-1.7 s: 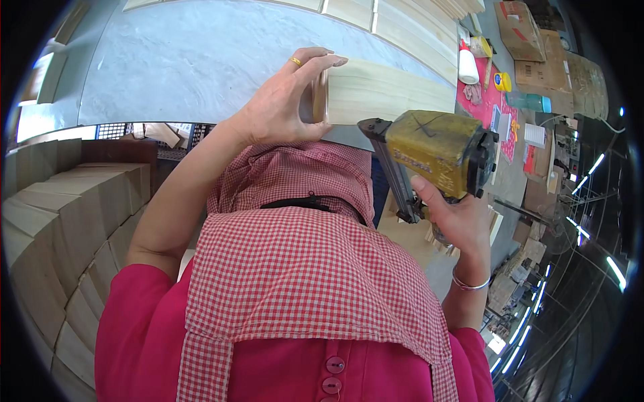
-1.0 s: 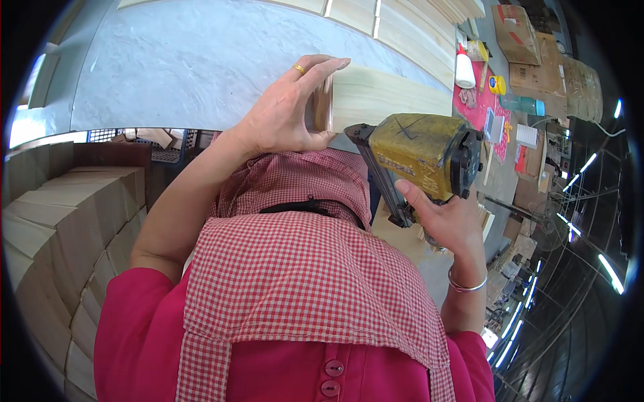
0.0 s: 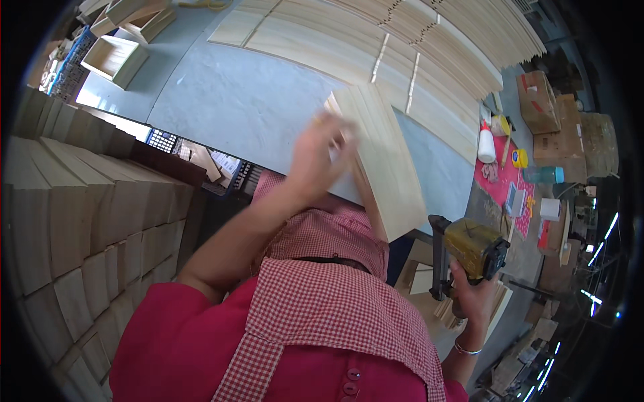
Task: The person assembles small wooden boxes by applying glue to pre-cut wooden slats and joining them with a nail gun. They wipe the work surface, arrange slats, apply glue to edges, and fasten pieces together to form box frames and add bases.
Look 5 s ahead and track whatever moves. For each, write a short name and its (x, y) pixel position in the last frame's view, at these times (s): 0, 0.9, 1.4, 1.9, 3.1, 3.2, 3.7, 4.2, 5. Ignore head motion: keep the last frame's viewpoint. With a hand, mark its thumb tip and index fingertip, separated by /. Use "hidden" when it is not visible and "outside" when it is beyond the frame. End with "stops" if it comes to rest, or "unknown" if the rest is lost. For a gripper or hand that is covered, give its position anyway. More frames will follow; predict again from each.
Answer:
wooden box with base: (380, 161) (334, 129) (337, 128) (338, 131) (354, 149) (354, 150) (353, 150) (383, 157) (369, 162)
yellow nail gun: (470, 251) (431, 225) (444, 212) (447, 195) (476, 206) (476, 204) (476, 199) (457, 195) (446, 203)
left hand: (353, 144)/(354, 127) (275, 75)/(263, 65) (272, 78)/(259, 67) (272, 79)/(260, 66) (391, 175)/(394, 122) (391, 176)/(395, 124) (391, 178)/(396, 123) (375, 180)/(385, 128) (325, 205)/(333, 135)
right hand: (454, 266)/(465, 253) (414, 241)/(421, 228) (431, 231)/(438, 214) (437, 218)/(447, 203) (463, 226)/(476, 211) (464, 222)/(476, 213) (460, 216)/(467, 216) (445, 219)/(457, 207) (431, 230)/(441, 210)

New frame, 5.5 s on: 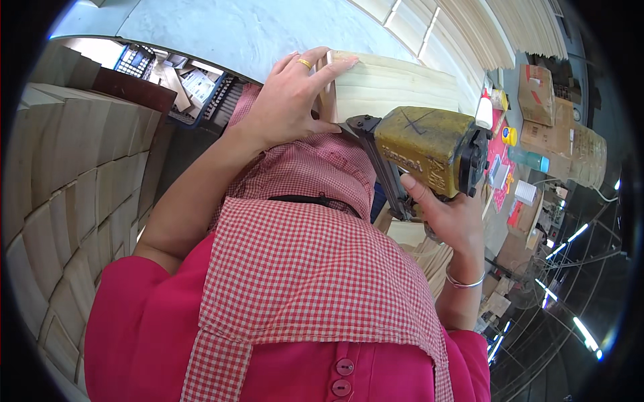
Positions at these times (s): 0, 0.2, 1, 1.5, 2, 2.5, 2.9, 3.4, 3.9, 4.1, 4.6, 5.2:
wooden box with base: (387, 88) (386, 89) (368, 75) (378, 94) (361, 105) (374, 121) (375, 118) (368, 96) (377, 85) (375, 86) (370, 83) outside
yellow nail gun: (425, 151) (427, 156) (422, 109) (514, 147) (476, 167) stops
left hand: (334, 126)/(357, 61) (334, 127)/(355, 59) (335, 129)/(326, 41) (323, 94)/(291, 44) (304, 26)/(276, 37) (288, 39)/(282, 44) (276, 32)/(273, 45) (328, 4)/(316, 20) (298, 59)/(294, 39) (292, 58)/(293, 43) (303, 58)/(295, 49) outside
right hand: (403, 182)/(415, 161) (400, 183)/(410, 162) (398, 140)/(411, 124) (493, 155)/(501, 155) (467, 179)/(483, 176) (427, 154)/(431, 164) (426, 152)/(427, 181) (453, 101)/(438, 114) (428, 140)/(426, 132) (425, 143)/(426, 133) (424, 120)/(435, 105) (361, 30)/(366, 14)

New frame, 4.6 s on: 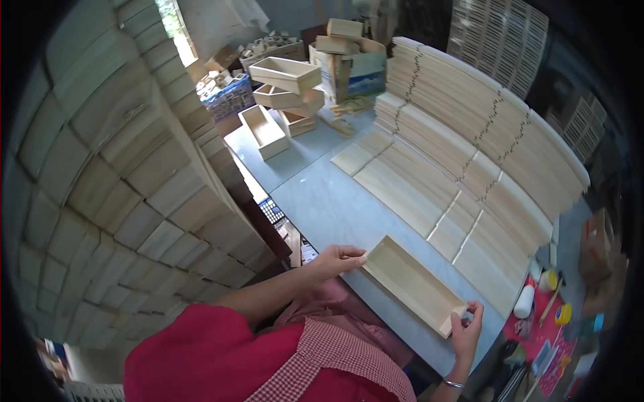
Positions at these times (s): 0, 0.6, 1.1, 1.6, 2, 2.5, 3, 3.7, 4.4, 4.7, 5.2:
wooden box with base: (413, 285) (330, 184) (265, 119) (247, 119) (247, 125) (258, 120) stops
grooved wooden slat that folds into a frame: hidden hidden hidden hidden hidden (413, 229) (427, 237) (458, 257) (420, 281) stops
left hand: (364, 260)/(366, 254) (336, 208)/(322, 197) (273, 119)/(268, 127) (241, 118)/(239, 128) (239, 119)/(241, 126) (288, 121)/(277, 114) (355, 164)/(369, 147) (367, 224)/(377, 218) (394, 253)/(395, 237) (373, 279)/(393, 235) (370, 281)/(397, 243)
right hand: (455, 317)/(468, 303) (392, 246)/(402, 234) (411, 281)/(419, 272) (404, 285)/(412, 276) (414, 286)/(424, 276) (478, 318)/(486, 297) (491, 312)/(498, 300) (457, 331)/(456, 324) (397, 300)/(408, 297) (401, 298)/(412, 295) (393, 295)/(409, 291)

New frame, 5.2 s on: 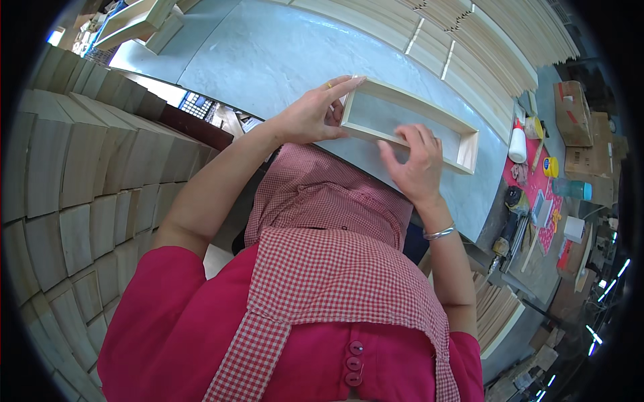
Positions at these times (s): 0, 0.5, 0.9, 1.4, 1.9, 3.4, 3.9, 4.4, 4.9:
yellow nail gun: (517, 204) (517, 204) (517, 204) (517, 204) (519, 205) (440, 212) stops
grooved wooden slat that folds into a frame: (410, 126) (410, 125) (411, 122) (402, 130) (406, 128) (445, 129) (442, 127) (446, 114) (446, 117)
left hand: (344, 135)/(365, 79) (338, 129)/(364, 79) (339, 128)/(359, 76) (325, 135)/(340, 78) (336, 136)/(348, 80) (393, 152)/(385, 94) (390, 149)/(385, 90) (407, 132)/(381, 89) (406, 134)/(382, 87)
right hand: (381, 145)/(400, 137) (340, 124)/(363, 127) (341, 151)/(342, 124) (530, 168)/(534, 168) (510, 212)/(525, 217) (400, 223)/(409, 210) (401, 223)/(414, 206) (400, 226)/(413, 211) (397, 224)/(411, 210)

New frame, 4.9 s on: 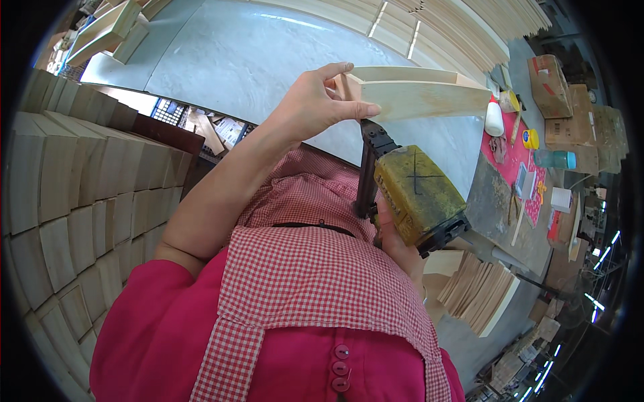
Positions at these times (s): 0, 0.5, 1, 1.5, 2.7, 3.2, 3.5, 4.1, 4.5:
yellow nail gun: (416, 191) (418, 193) (506, 194) (500, 186) stops
grooved wooden slat that folds into a frame: (415, 93) (415, 97) (367, 88) (358, 88) (364, 87) (346, 84) (345, 76) (337, 90) (346, 91)
white glue bottle with red nozzle: (494, 118) (494, 118) (494, 118) (494, 118) (548, 153) (550, 179) (546, 178) (542, 169) (546, 153)
left hand: (373, 112)/(346, 70) (373, 106)/(349, 72) (298, 43)/(297, 104) (274, 47)/(264, 60) (350, 57)/(367, 57) (340, 47)/(351, 61) (336, 41)/(346, 56) (349, 57)/(345, 71) (373, 68)/(372, 54)
right hand: (375, 205)/(387, 190) (378, 215)/(397, 197) (492, 210)/(510, 203) (499, 196)/(511, 195) (559, 163)/(550, 168) (565, 199)/(551, 186) (560, 196)/(548, 185) (555, 189)/(547, 177) (554, 174)/(546, 161)

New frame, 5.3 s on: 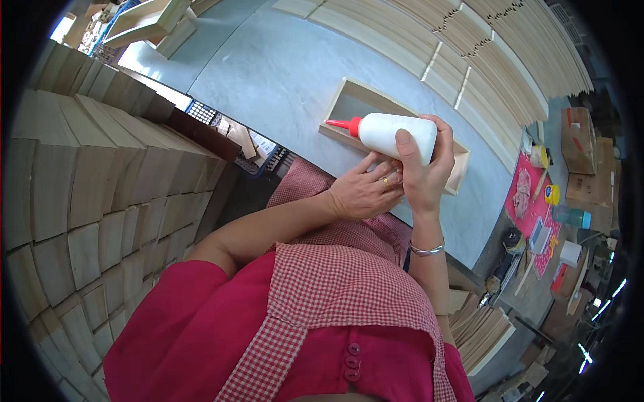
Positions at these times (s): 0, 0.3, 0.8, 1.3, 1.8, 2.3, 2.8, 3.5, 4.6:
white glue bottle with red nozzle: (392, 136) (392, 132) (402, 101) (442, 121) (488, 167) (502, 191) (491, 223) (394, 148) (489, 228)
right hand: (401, 133)/(421, 118) (397, 131)/(422, 114) (402, 98)/(432, 88) (445, 117)/(467, 115) (494, 163)/(508, 167) (509, 187)/(519, 191) (501, 219)/(512, 220) (397, 142)/(422, 132) (498, 226)/(508, 225)

